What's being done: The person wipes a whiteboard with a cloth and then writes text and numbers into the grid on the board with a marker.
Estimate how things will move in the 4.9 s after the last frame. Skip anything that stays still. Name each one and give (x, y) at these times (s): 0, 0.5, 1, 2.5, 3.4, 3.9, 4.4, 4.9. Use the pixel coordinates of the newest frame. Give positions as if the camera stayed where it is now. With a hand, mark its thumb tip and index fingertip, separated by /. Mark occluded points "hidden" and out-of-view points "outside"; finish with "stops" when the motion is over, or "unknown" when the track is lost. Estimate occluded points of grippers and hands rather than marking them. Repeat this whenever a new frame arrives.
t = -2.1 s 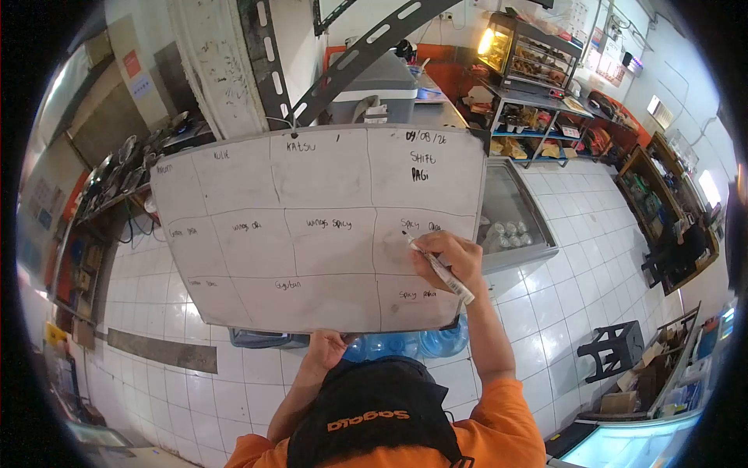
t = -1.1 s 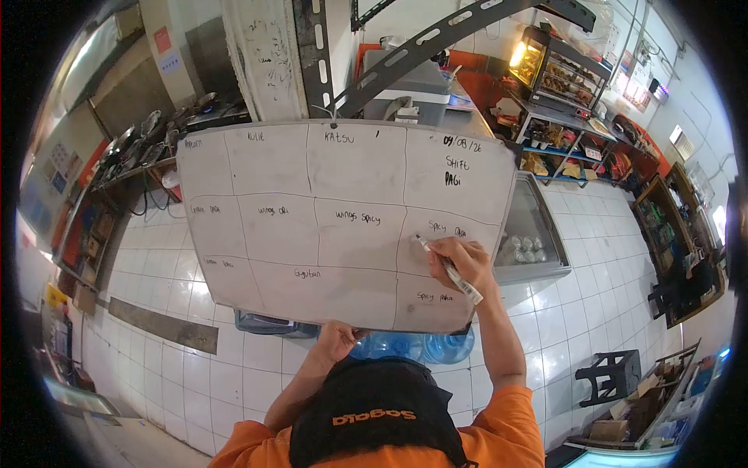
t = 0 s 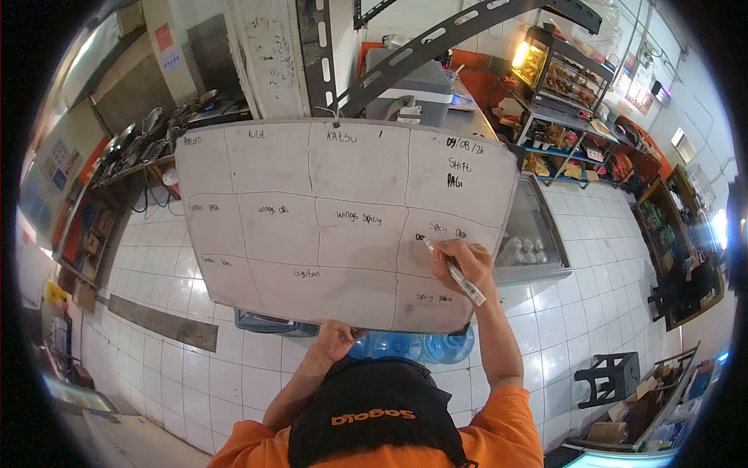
white marker pen: (455, 271) (460, 275) (461, 273) (429, 339) (429, 335) (435, 339) (442, 343) (439, 344)
left hand: (349, 330)/(360, 308) (348, 327)/(360, 310) (348, 328)/(360, 309) (351, 328)/(363, 312) (346, 333)/(360, 315) (346, 334)/(358, 320) stops
right hand: (440, 249)/(443, 251) (441, 252)/(448, 255) (443, 251)/(447, 253) (419, 318)/(421, 317) (423, 311)/(424, 317) (425, 315)/(428, 321) (430, 316)/(435, 325) (428, 319)/(433, 327)

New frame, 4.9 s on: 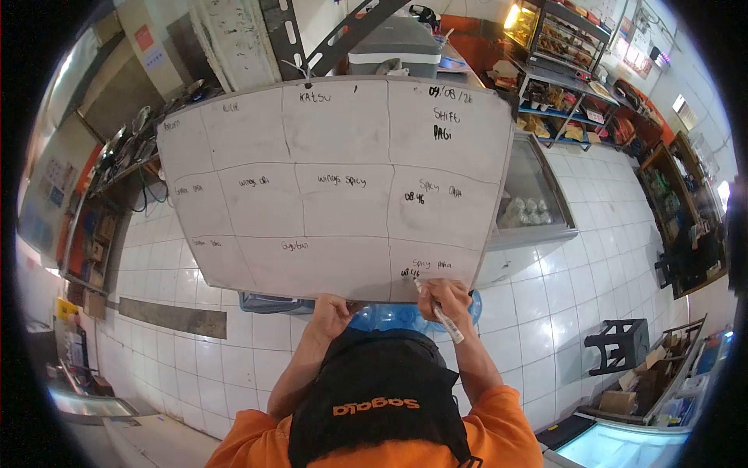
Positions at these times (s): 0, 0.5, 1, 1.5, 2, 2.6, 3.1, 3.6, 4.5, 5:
white marker pen: (439, 311) (450, 314) (452, 315) (401, 309) (354, 253) (341, 224) (336, 217) (340, 218) (351, 219) (357, 218)
left hand: (343, 308)/(356, 292) (345, 305)/(356, 284) (346, 307)/(358, 283) (332, 304)/(341, 288) (320, 295)/(334, 283) (319, 296)/(324, 289) (323, 296)/(321, 297) (321, 294)/(318, 296) stops
right hand: (426, 285)/(431, 293) (436, 286)/(441, 294) (439, 289)/(441, 291) (382, 292)/(384, 286) (341, 234)/(337, 225) (325, 207)/(324, 196) (321, 196)/(320, 195) (326, 194)/(324, 193) (337, 195)/(336, 197) (339, 195)/(343, 197)

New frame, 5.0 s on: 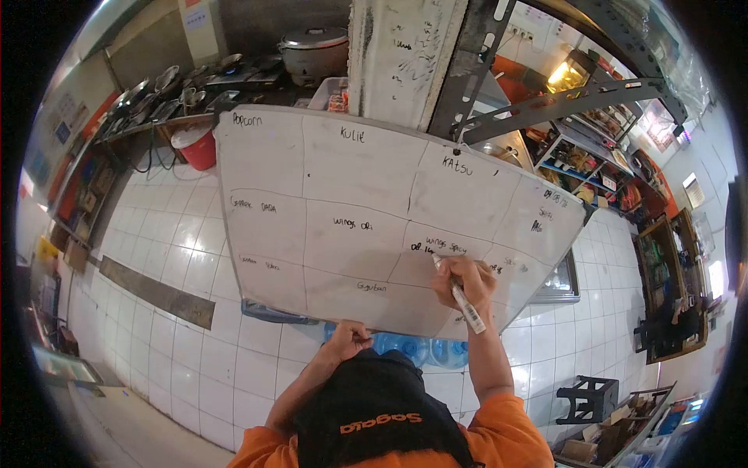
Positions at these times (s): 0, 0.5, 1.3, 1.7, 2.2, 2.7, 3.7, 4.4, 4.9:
white marker pen: (459, 294) (380, 299) (353, 275) (355, 275) (359, 279) (365, 279) (462, 232) (468, 220) (475, 218)
left hand: (364, 331)/(358, 332) (370, 337)/(369, 336) (374, 327)/(376, 322) (373, 326)/(374, 325) (373, 327)/(374, 326) (372, 327)/(373, 326) (368, 327)/(370, 332) stops
right hand: (442, 265)/(450, 271) (363, 278)/(361, 271) (341, 253)/(341, 247) (344, 253)/(343, 246) (350, 256)/(350, 252) (352, 255)/(354, 247) (447, 199)/(457, 196) (444, 182)/(456, 192) (453, 184)/(462, 195)

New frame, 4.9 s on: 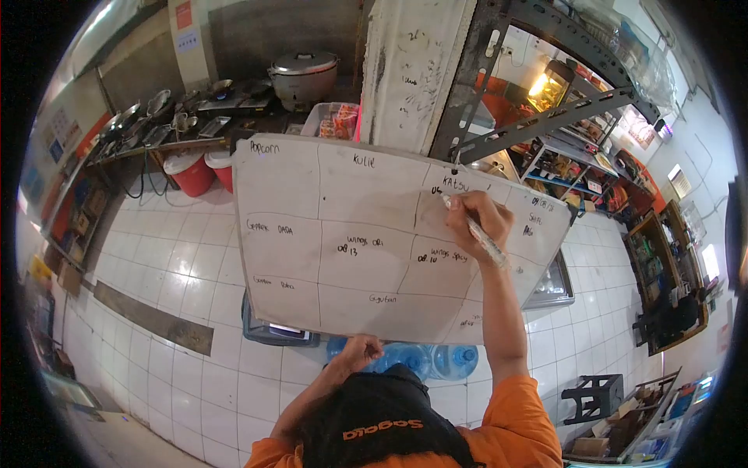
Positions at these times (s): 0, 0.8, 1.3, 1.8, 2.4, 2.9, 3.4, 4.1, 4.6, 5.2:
white marker pen: (475, 228) (480, 233) (483, 233) (485, 233) (421, 241) (376, 212) (371, 212) (378, 213) (381, 217) (386, 216)
right hand: (454, 200)/(462, 209) (459, 205)/(467, 213) (462, 205)/(470, 212) (467, 205)/(473, 213) (397, 225)/(398, 209) (353, 192)/(360, 185) (347, 195)/(350, 186) (356, 188)/(361, 185) (361, 196)/(367, 189) (365, 192)/(369, 191)

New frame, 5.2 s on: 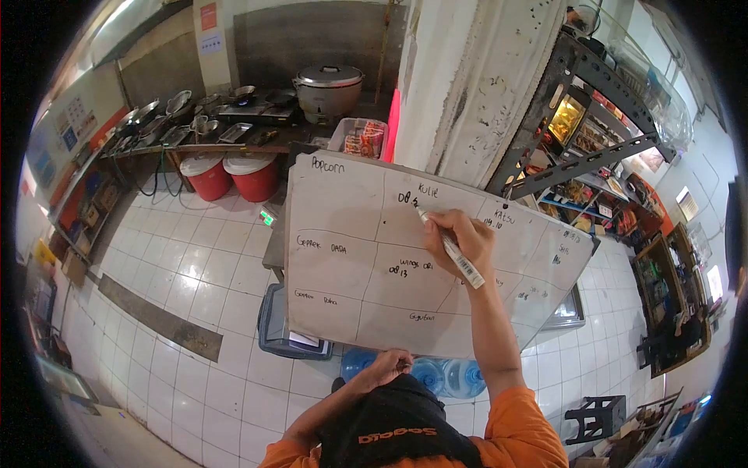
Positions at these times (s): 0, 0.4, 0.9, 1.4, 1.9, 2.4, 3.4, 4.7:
white marker pen: (450, 246) (454, 247) (458, 247) (357, 241) (330, 223) (338, 229) (350, 228) (346, 277)
left hand: (409, 358)/(407, 360) (409, 360)/(407, 360) (409, 359)/(408, 360) (415, 356)/(411, 358) (418, 354)/(419, 351) (418, 356)/(421, 352) (418, 351)/(422, 346) (416, 352)/(419, 345)
right hand: (430, 221)/(436, 221) (433, 220)/(441, 217) (438, 221)/(444, 222) (340, 227)/(339, 208) (317, 207)/(317, 196) (319, 209)/(322, 200) (332, 205)/(336, 200) (329, 252)/(327, 245)

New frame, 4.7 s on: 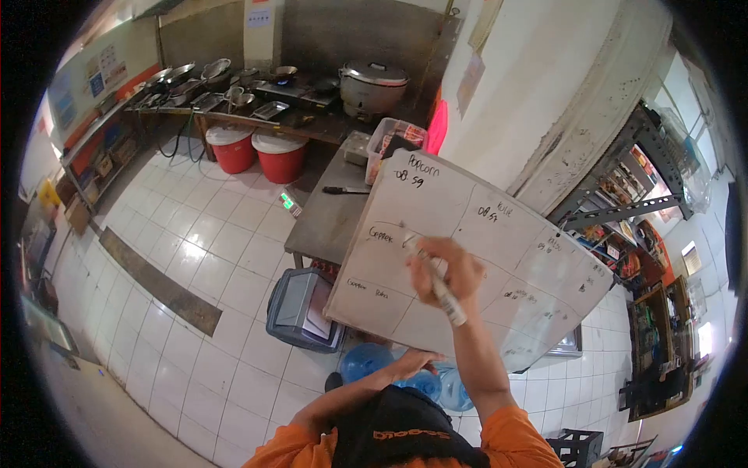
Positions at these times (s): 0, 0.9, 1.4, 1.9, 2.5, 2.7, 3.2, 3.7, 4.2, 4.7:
white marker pen: (436, 277) (389, 286) (390, 287) (393, 289) (398, 289) (397, 286) (401, 291) (367, 332) (363, 323) (364, 323)
right hand: (419, 250)/(424, 244) (378, 268)/(382, 263) (379, 268)/(383, 263) (382, 268)/(387, 266) (389, 268)/(392, 266) (388, 269)/(390, 265) (389, 273)/(392, 267) (360, 323)/(354, 311) (354, 311)/(356, 308) (353, 309)/(357, 304)

